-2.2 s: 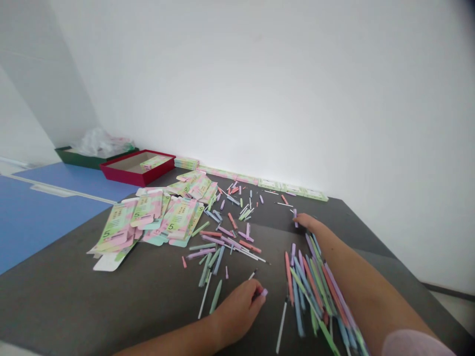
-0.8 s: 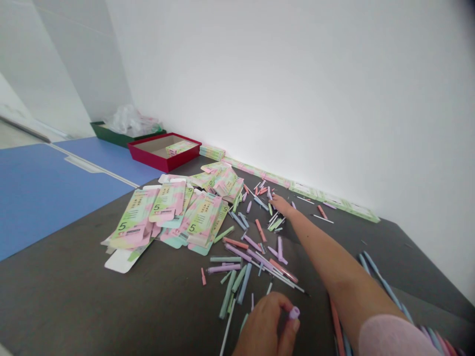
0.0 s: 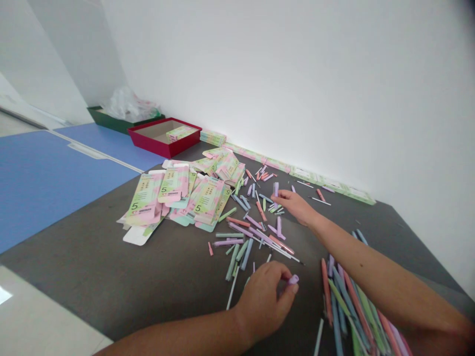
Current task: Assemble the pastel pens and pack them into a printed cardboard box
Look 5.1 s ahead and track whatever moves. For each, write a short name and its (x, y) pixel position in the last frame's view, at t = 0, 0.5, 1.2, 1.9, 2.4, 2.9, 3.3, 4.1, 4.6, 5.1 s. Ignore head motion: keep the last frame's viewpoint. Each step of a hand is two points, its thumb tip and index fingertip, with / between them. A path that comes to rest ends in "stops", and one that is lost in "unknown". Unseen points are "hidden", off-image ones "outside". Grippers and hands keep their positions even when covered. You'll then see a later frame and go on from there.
purple pen front barrel with tapered tip: (292, 281) (285, 298) (279, 302) stops
purple pen rear barrel: (275, 190) (308, 253) (303, 286) (306, 310) (332, 303) (327, 304) (326, 304) (341, 304) (338, 303) (323, 301)
purple pen rear barrel: (228, 242) (228, 242) (232, 234) (280, 318) (302, 305) stops
white ink refill: (284, 253) (284, 253) (284, 253) (284, 253) (284, 253) (284, 253) (284, 253) (281, 252) (306, 252) (310, 283)
left hand: (292, 288)/(291, 283) (291, 298)/(281, 283) (228, 242)/(223, 244) (311, 339)/(303, 330) (248, 251)/(247, 251) (238, 220)/(235, 219) (235, 224)/(233, 225) (277, 246)/(278, 248) (307, 253)/(299, 258) (300, 274)/(292, 272)
right hand: (272, 198)/(273, 202) (305, 258)/(299, 260) (301, 297)/(298, 293) (313, 332)/(296, 312) (337, 305)/(319, 292) (332, 306)/(314, 295) (330, 306)/(313, 293) (347, 305)/(329, 294) (341, 306)/(323, 295) (326, 308)/(314, 298)

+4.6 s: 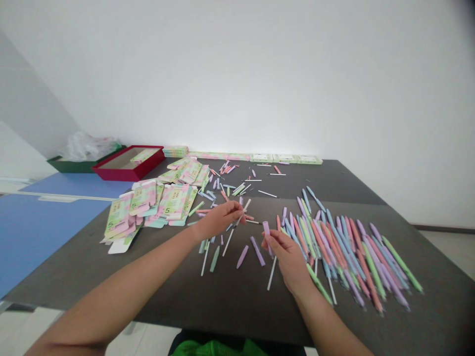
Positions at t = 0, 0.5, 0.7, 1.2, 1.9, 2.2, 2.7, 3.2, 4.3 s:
purple pen rear barrel: (268, 236) (260, 239) (254, 242) (268, 234) (265, 235) (264, 241) (268, 239) (267, 238) (261, 237)
white ink refill: (243, 212) (245, 229) (242, 237) (258, 209) (255, 213) (260, 220) (265, 216) (263, 216) (255, 218)
left hand: (242, 212)/(243, 219) (237, 226)/(235, 229) (242, 234)/(240, 235) (226, 187)/(231, 174) (257, 208)/(260, 210) (265, 227)/(269, 228) (230, 208)/(231, 209) (236, 197)/(233, 201) (253, 209)/(253, 214)
right hand: (267, 236)/(261, 236) (261, 242)/(255, 241) (255, 246)/(251, 244) (268, 236)/(262, 235) (265, 239)/(260, 238) (264, 240)/(257, 232) (269, 235)/(262, 229) (267, 235)/(260, 230) (260, 239)/(254, 233)

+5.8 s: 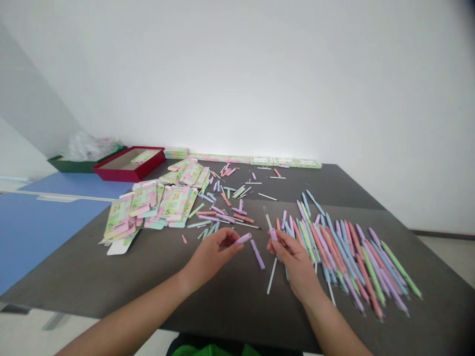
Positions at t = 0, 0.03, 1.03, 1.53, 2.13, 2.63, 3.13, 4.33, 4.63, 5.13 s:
purple pen front barrel with tapered tip: (242, 239) (241, 238) (239, 242) (242, 250) (241, 253) (246, 249) (245, 248) (248, 253) (254, 247) (298, 201)
purple pen rear barrel: (275, 239) (275, 240) (284, 259) (266, 257) (261, 263) (267, 271) (259, 266) (264, 282) (263, 263) (304, 211)
white ink refill: (269, 221) (269, 221) (266, 249) hidden hidden hidden hidden hidden hidden hidden
left hand: (242, 244)/(239, 244) (242, 244)/(238, 243) (237, 246)/(237, 244) (247, 252)/(248, 251) (248, 258)/(247, 258) (254, 252)/(255, 251) (254, 253)/(254, 254) (256, 256)/(255, 260) (261, 251)/(262, 253) (247, 233)/(252, 233)
right hand: (274, 243)/(268, 235) (275, 244)/(269, 236) (286, 262)/(275, 255) (273, 265)/(263, 255) (266, 267)/(258, 265) (265, 261)/(254, 270) (260, 270)/(256, 272) (260, 271)/(258, 284) (265, 265)/(260, 277) (297, 204)/(300, 203)

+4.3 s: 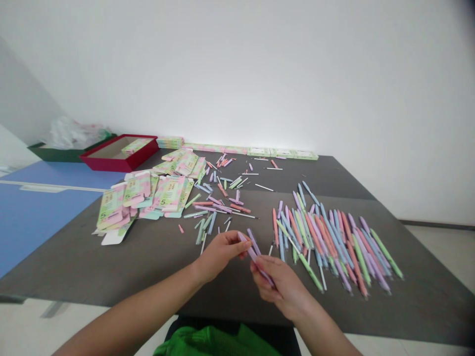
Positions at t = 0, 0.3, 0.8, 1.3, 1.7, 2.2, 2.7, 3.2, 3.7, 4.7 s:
purple pen front barrel with tapered tip: (244, 241) (250, 235) (294, 192) (286, 191) (281, 191) stops
purple pen rear barrel: (260, 268) (259, 250) (299, 201) (293, 202) (288, 203) stops
purple pen rear barrel: (254, 241) (254, 241) (254, 241) (254, 241) (254, 241) (254, 241) (247, 240) (250, 230) (238, 238) (240, 237)
white ink refill: (270, 251) (270, 251) (270, 251) (270, 251) (270, 251) (270, 251) (270, 251) (270, 251) (268, 260) (278, 241)
left hand: (252, 244)/(251, 247) (257, 239)/(258, 241) (243, 222)/(248, 223) (242, 225)/(249, 228) (250, 240)/(259, 241) (246, 233)/(254, 234) (230, 215)/(237, 218) (246, 225)/(251, 222) (241, 223)/(240, 231) (250, 243)/(250, 240)
right hand: (256, 258)/(254, 270) (261, 252)/(256, 263) (293, 194)/(295, 193) (274, 189)/(277, 185) (239, 199)/(237, 195) (241, 207)/(241, 207) (254, 251)/(259, 251) (260, 239)/(262, 245) (270, 271)/(268, 263) (265, 248)/(266, 249)

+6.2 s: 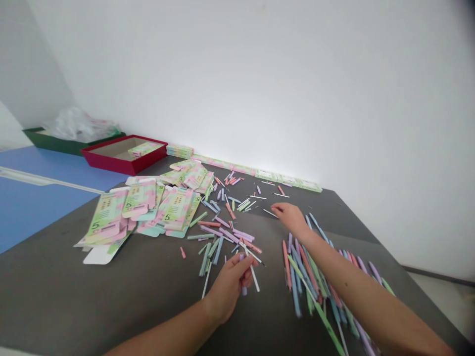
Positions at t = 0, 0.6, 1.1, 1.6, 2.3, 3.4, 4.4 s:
purple pen rear barrel: (243, 276) (237, 266) stops
right hand: (274, 208)/(270, 210) (255, 209)/(255, 205) (238, 199)/(239, 198) (242, 208)/(239, 204) (247, 209)/(249, 209) unknown

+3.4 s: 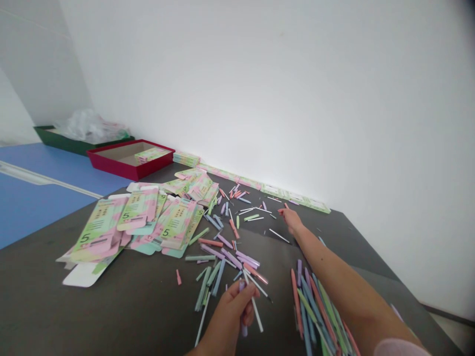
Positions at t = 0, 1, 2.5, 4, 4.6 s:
purple pen rear barrel: (243, 308) (244, 312) (244, 310) (223, 261) (243, 279)
white ink refill: (253, 302) (255, 306) (254, 305) (233, 301) (254, 286)
small white pen insert: hidden hidden (230, 208) (241, 227) (260, 276)
left hand: (254, 283)/(256, 297) (256, 285)/(258, 302) (255, 285)/(258, 300) (236, 256)/(239, 265) (260, 280)/(257, 293)

